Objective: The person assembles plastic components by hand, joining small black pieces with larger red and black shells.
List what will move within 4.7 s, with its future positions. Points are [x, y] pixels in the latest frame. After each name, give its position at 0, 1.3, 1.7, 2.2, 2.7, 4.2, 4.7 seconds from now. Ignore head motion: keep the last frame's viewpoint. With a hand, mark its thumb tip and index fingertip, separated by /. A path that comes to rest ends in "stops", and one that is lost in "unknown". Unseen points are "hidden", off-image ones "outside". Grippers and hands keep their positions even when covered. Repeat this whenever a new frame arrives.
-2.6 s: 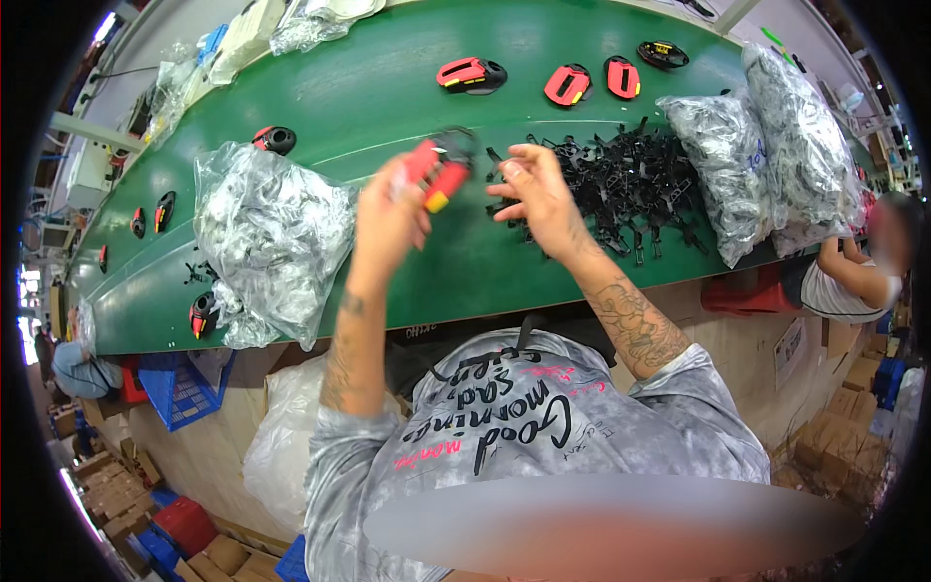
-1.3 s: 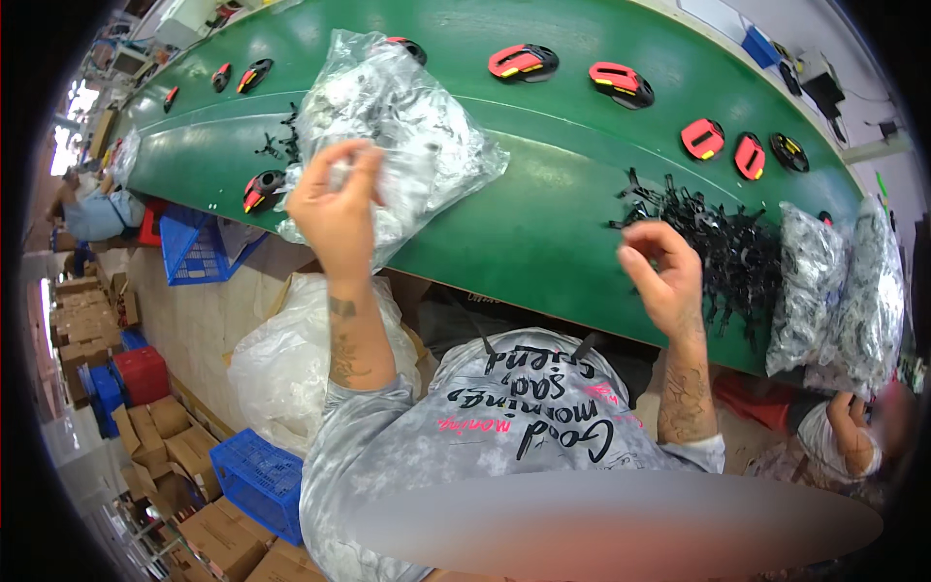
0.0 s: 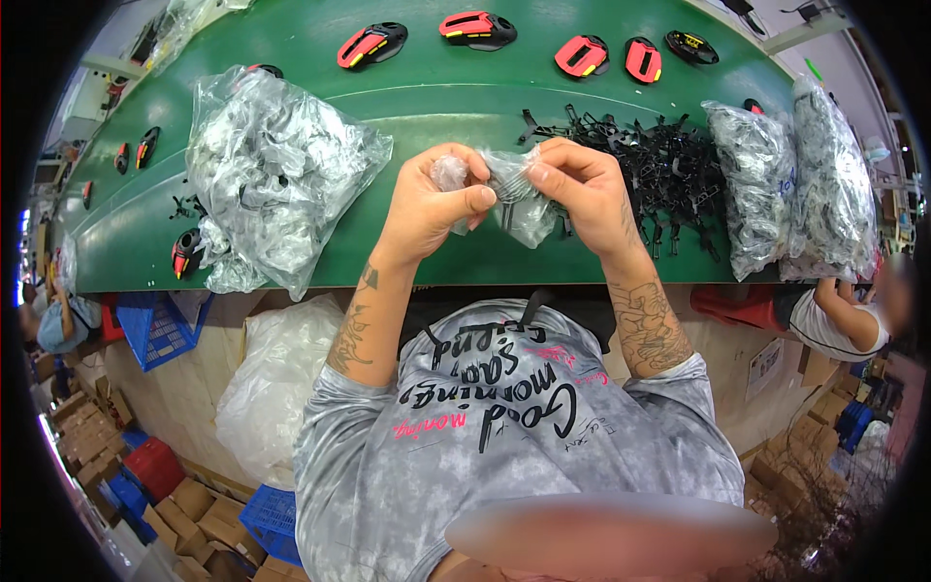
small clear plastic bag: [506, 192] [511, 165] [499, 154] [515, 172] [514, 188] [529, 204] [523, 229]
left hand: [486, 179]/[484, 164] [487, 159]/[489, 151] [447, 146]/[450, 149] [475, 166]/[449, 145] [498, 173]/[499, 192] [502, 201]/[492, 209] [509, 192]/[488, 207]
right hand: [528, 173]/[527, 179] [534, 163]/[544, 171] [623, 154]/[625, 156] [554, 167]/[557, 174] [549, 169]/[559, 186] [518, 207]/[513, 193] [518, 222]/[510, 194]

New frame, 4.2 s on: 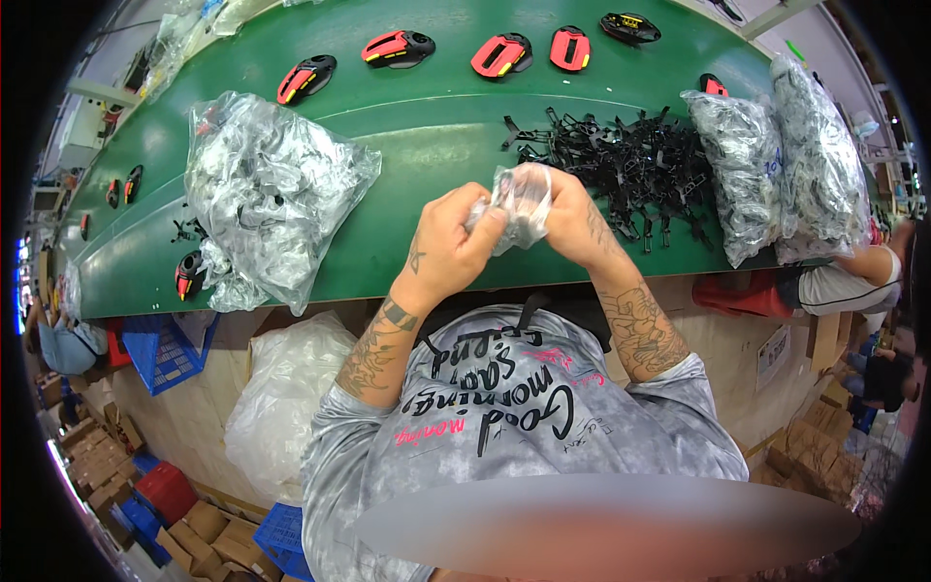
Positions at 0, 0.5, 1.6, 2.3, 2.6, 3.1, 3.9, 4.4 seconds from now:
red and black shell: [397, 49] [397, 49] [369, 54] [492, 193] [470, 186] [455, 193] [467, 186] [477, 178]
small clear plastic bag: [515, 207] [511, 231] [332, 102] [480, 239] [459, 238] [453, 244] stops
small black plastic piece: hidden hidden [576, 186] [503, 172] [488, 166] [474, 183] hidden hidden
left hand: [489, 205]/[480, 214] [494, 196]/[476, 212] [367, 68]/[344, 34] [508, 217]/[490, 158] [478, 206]/[466, 164] [453, 215]/[443, 173] [455, 209]/[450, 167] [455, 193]/[459, 164]
right hand: [505, 210]/[499, 197] [506, 224]/[497, 199] [583, 197]/[565, 183] [521, 169]/[518, 153] [500, 163]/[492, 157] [476, 183]/[482, 187] [473, 197]/[504, 149] [493, 197]/[504, 148]

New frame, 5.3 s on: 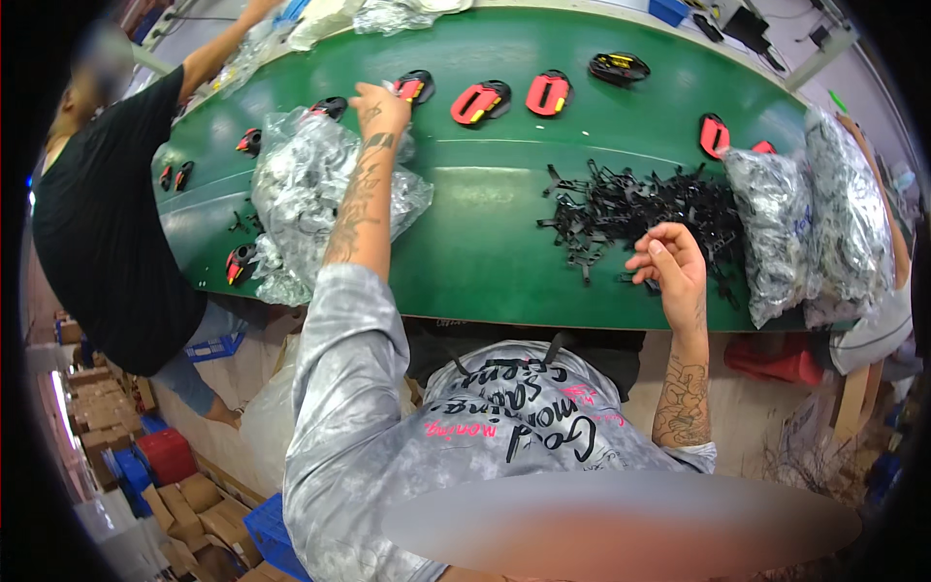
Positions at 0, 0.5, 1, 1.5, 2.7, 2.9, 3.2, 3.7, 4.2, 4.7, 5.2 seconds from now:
red and black shell: [412, 87] [375, 101] stops
red and black shell: [480, 102] [483, 95] [480, 198] [479, 210] [485, 204] [475, 202] [483, 203] [477, 203] [489, 201] [524, 194] [468, 155]
small clear plastic bag: [399, 143] [457, 163] [482, 262] [476, 278] [484, 276] [483, 274] [484, 277] [477, 275] [474, 279] [479, 260] [441, 134]
small black plastic piece: hidden hidden [540, 168] [527, 195] [510, 199] [501, 203] [501, 201] [501, 198] [500, 194] hidden hidden
left hand: [402, 93]/[375, 97] [480, 117]/[449, 98] [471, 218]/[469, 212] [479, 227]/[477, 203] [474, 217]/[474, 203] [470, 216]/[468, 202] [472, 219]/[470, 201] [463, 216]/[470, 208] [463, 205]/[473, 195] [496, 196]/[490, 172] [458, 84]/[423, 84]
right hand: [655, 239]/[649, 231] [629, 238]/[630, 231] [536, 170]/[555, 159] [527, 198]/[526, 190] [490, 215]/[515, 176] [491, 217]/[513, 196] [482, 216]/[513, 168] [473, 215]/[500, 161] [504, 212]/[512, 165] [547, 182]/[549, 167] [627, 239]/[625, 227]

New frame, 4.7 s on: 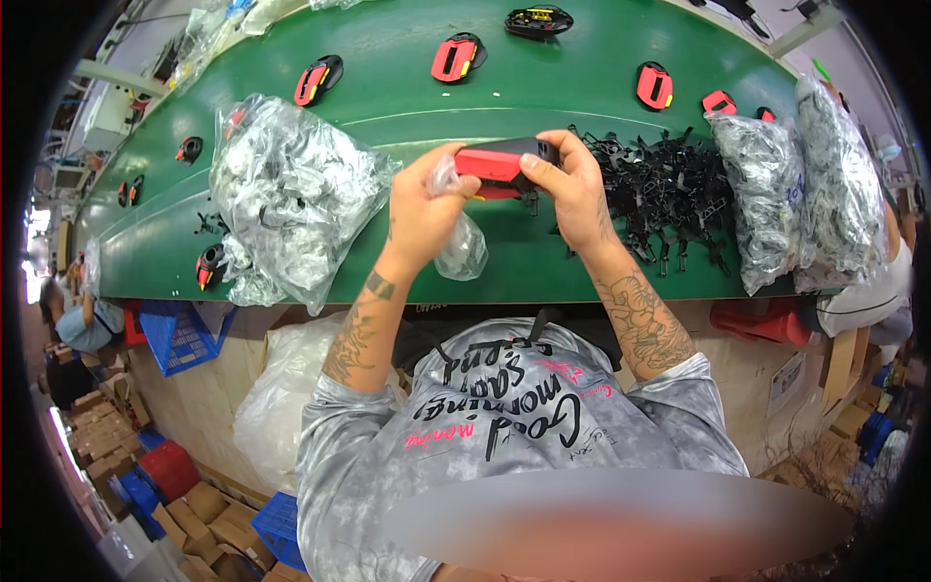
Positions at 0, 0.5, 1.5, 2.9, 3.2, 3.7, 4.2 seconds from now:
red and black shell: [503, 166] [445, 131] [344, 82] stops
red and black shell: [457, 58] [457, 58] [483, 190] [464, 193] [446, 204] [454, 186] [337, 93]
small clear plastic bag: [458, 240] [408, 107] [463, 258] [467, 252] [464, 260] [456, 246] [425, 26]
small black plastic piece: hidden hidden [578, 136] hidden [487, 186] hidden hidden
left hand: [473, 170]/[464, 144] [424, 54]/[386, 56] [477, 209]/[470, 177] [456, 195]/[461, 178] [438, 189]/[455, 179] [459, 166]/[464, 153] [435, 36]/[414, 25]
right hand: [528, 152]/[529, 135] [616, 209]/[612, 196] [582, 138]/[586, 127] [474, 200]/[506, 155] [488, 200]/[500, 157] [541, 158]/[551, 132] [674, 206]/[677, 193]

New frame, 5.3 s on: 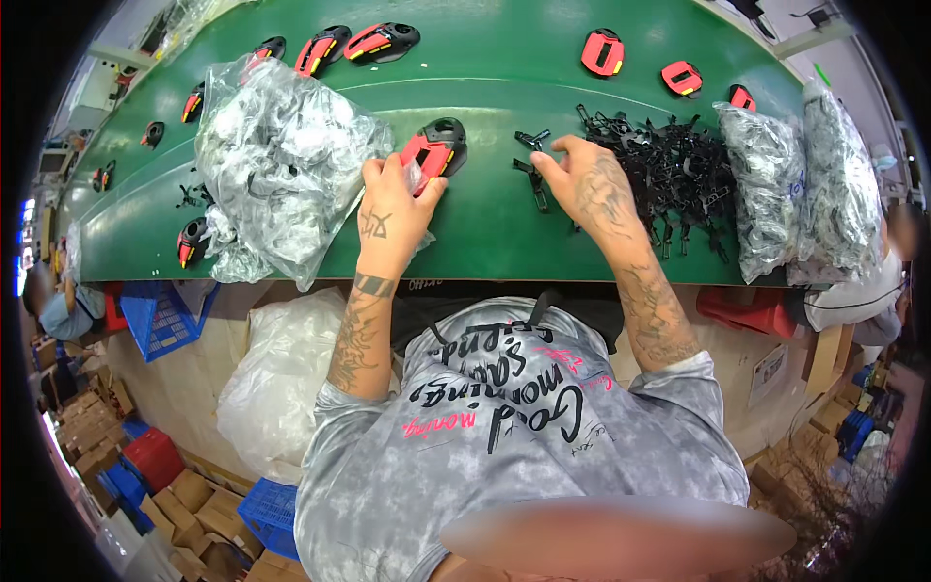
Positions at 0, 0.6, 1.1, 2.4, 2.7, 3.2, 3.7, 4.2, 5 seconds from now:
red and black shell: [433, 151] [478, 133] [483, 141] [471, 142] [487, 153] [453, 53] [414, 39] stops
red and black shell: [602, 52] [602, 52] [602, 52] [602, 52] [602, 52] [602, 52] [602, 52] [602, 52] [576, 20]
small clear plastic bag: [415, 204] [455, 215] [458, 221] [448, 221] [458, 227] [434, 113] [527, 74] [522, 66] [521, 32]
small black plastic piece: [532, 141] [553, 126] [492, 138] [467, 139] hidden hidden hidden hidden hidden
small black plastic piece: hidden hidden hidden hidden hidden [542, 143] [547, 142] [577, 125] [661, 177]
left hand: [441, 181]/[395, 152] [459, 153]/[458, 145] [469, 162]/[467, 146] [432, 150]/[439, 147] [455, 163]/[451, 144] [427, 52]/[412, 65] [554, 60]/[514, 39] [534, 90]/[515, 41] [547, 43]/[525, 30]
right hand: [545, 160]/[556, 150] [554, 119]/[565, 119] [492, 131]/[501, 136] [472, 142]/[483, 105] [483, 130]/[498, 121] [594, 106]/[597, 89] [558, 172]/[542, 166] [586, 152]/[580, 142] [666, 177]/[655, 176]

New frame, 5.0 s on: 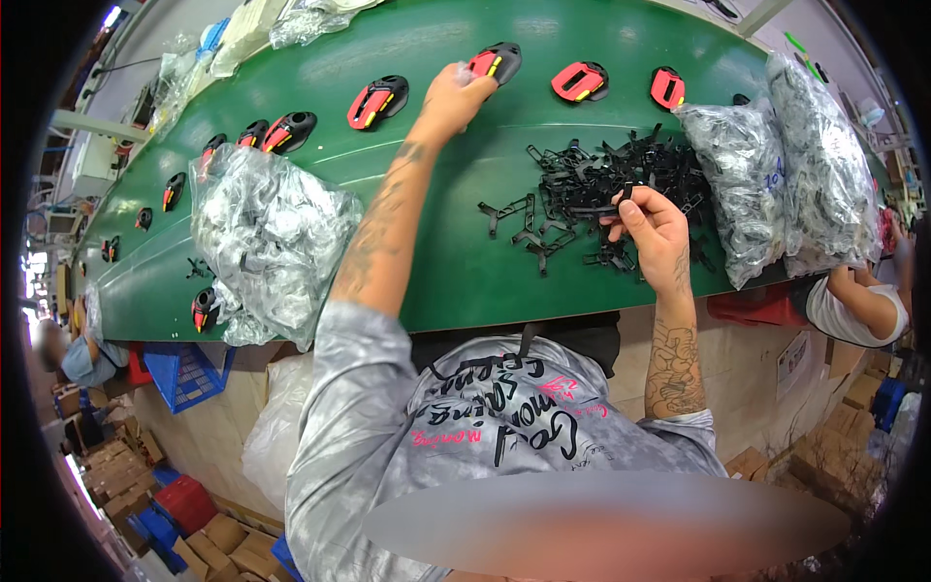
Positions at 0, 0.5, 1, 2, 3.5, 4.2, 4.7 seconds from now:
red and black shell: [493, 64] [418, 219] [411, 217] [420, 203] [352, 120] stops
small clear plastic bag: [464, 77] [400, 228] [402, 225] [400, 225] [242, 262] [447, 240] [466, 253]
small black plastic piece: [608, 207] [446, 206] [436, 206] [427, 199] hidden hidden hidden
left hand: [489, 84]/[469, 73] [429, 226]/[420, 186] [429, 227]/[425, 183] [413, 217]/[416, 181] [257, 235]/[261, 249] [439, 217]/[456, 223] [482, 256]/[487, 221]
right hand: [620, 202]/[611, 202] [465, 202]/[470, 207] [449, 195]/[460, 196] [445, 206]/[451, 163] [525, 217]/[528, 204] [458, 247]/[466, 218] [473, 247]/[459, 224]

